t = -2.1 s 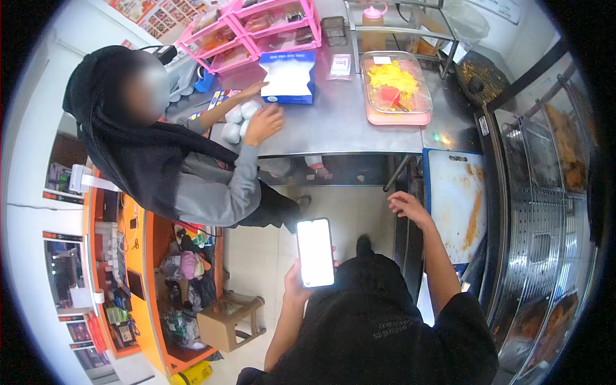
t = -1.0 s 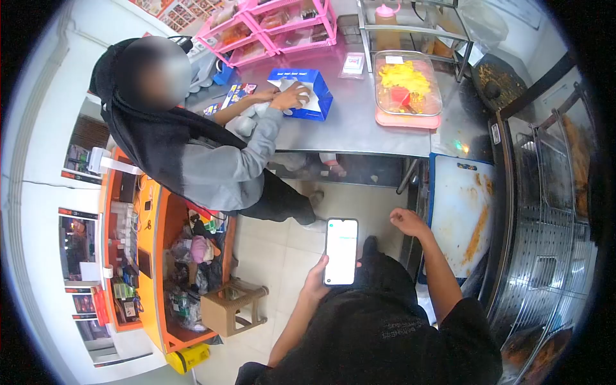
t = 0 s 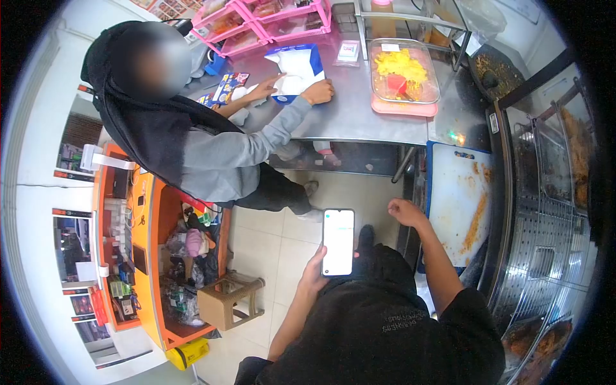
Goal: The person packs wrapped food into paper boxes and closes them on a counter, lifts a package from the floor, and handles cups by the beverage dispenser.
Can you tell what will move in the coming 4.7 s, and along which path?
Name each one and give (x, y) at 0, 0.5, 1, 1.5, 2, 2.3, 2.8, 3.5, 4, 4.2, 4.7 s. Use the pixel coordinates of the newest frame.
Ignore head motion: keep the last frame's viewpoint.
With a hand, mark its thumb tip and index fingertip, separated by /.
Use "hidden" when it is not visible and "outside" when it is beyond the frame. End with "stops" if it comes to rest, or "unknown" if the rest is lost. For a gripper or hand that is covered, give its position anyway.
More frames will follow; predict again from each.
black smartphone: (338, 243) (344, 233) (345, 220) (367, 153) (351, 123) (348, 110) (343, 112) stops
left hand: (324, 244)/(341, 233) (333, 236)/(347, 222) (332, 220)/(349, 210) (352, 139)/(361, 139) (342, 109)/(338, 109) (332, 98)/(326, 96) (323, 96)/(321, 88) (327, 91)/(320, 88) (284, 83)/(283, 84) (281, 85)/(280, 84) (279, 89)/(279, 86)
right hand: (391, 211)/(391, 207) (391, 211)/(391, 208) (391, 211)/(391, 208) (396, 167)/(395, 168) (405, 141)/(402, 153) (408, 144)/(405, 157) (408, 143)/(405, 157) (411, 135)/(410, 151) (415, 140)/(413, 154) stops

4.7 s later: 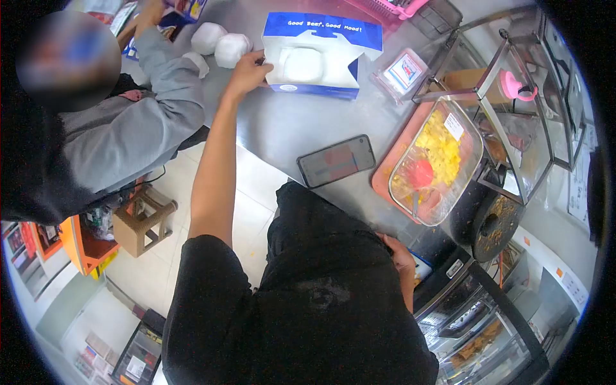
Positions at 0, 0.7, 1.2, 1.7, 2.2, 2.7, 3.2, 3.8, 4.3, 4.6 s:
left hand: (271, 66)/(274, 55) (282, 64)/(271, 55) (285, 46)/(262, 27) (273, 37)/(283, 15) (269, 40)/(280, 17) (269, 42)/(281, 16) (272, 48)/(281, 22) (274, 57)/(266, 31) (290, 57)/(280, 45) (280, 54)/(277, 45)

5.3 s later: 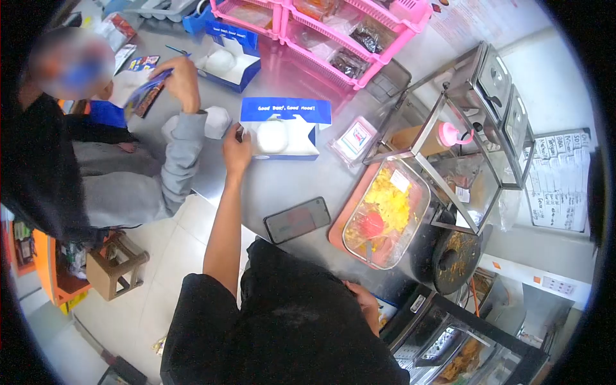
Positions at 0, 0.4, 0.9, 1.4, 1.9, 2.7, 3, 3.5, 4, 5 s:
blue paper food box: (285, 129) (285, 129) (273, 128) (283, 134) (283, 140) (283, 128) (287, 130) (297, 147) (306, 157) (293, 154)
left hand: (248, 133)/(239, 124) (250, 136)/(243, 130) (242, 141)/(241, 135) (249, 140)/(243, 133) (301, 156)/(299, 141) (322, 152)/(319, 141) (329, 156)/(314, 142) (296, 172)/(301, 162) (294, 176)/(293, 169) (299, 183)/(294, 167)

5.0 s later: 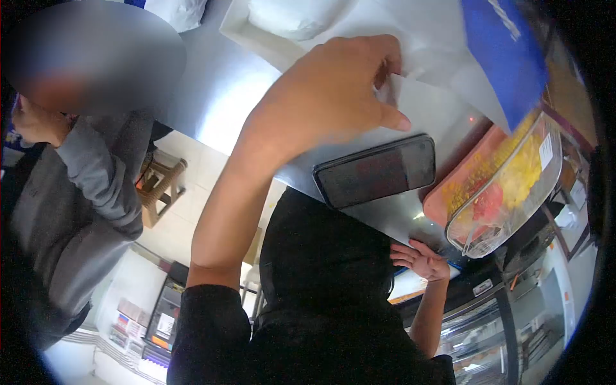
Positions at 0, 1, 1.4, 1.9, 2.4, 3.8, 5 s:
blue paper food box: (385, 43) (395, 62) (361, 41) (335, 46) (353, 76) (345, 89) (290, 227)
left hand: (400, 122)/(387, 77) (412, 123)/(399, 76) (391, 128)/(370, 83) (358, 121)/(352, 69) (374, 121)/(380, 68) (340, 132)/(342, 104) (266, 259)/(252, 213)
right hand: (432, 261)/(409, 241) (432, 262)/(407, 242) (434, 263)/(407, 240) (437, 264)/(409, 240) (436, 269)/(410, 240) (438, 280)/(429, 243) (441, 279)/(434, 246)

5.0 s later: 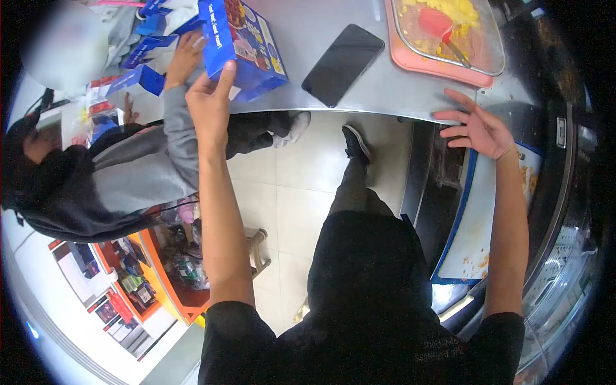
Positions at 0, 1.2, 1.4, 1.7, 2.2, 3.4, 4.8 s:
blue paper food box: (243, 50) (210, 42) (208, 40) (207, 40) (234, 13) (243, 32) (255, 27)
left hand: (234, 64)/(232, 63) (214, 68)/(202, 43) (218, 68)/(201, 43) (229, 45)/(207, 32) outside (288, 63)/(272, 43) (273, 59)/(276, 50)
right hand: (477, 104)/(446, 92) (477, 92)/(449, 88) (478, 94)/(450, 89) (473, 94)/(444, 89) (471, 96)/(441, 94) (463, 99)/(440, 96) (465, 99)/(440, 96)

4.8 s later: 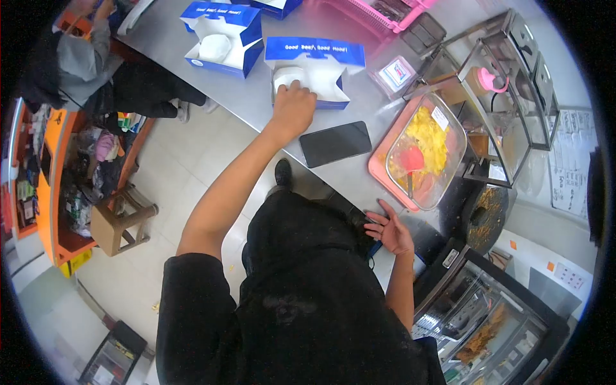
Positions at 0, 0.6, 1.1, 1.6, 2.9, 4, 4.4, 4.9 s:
blue paper food box: (313, 74) (311, 75) (310, 75) (314, 76) (309, 81) (326, 95) (326, 97) (321, 92)
left hand: (303, 108)/(308, 102) (305, 111)/(307, 106) (314, 112)/(311, 107) (285, 58)/(263, 41) (265, 69)/(266, 51) (295, 115)/(321, 89) (302, 117)/(318, 106) (299, 117)/(313, 106)

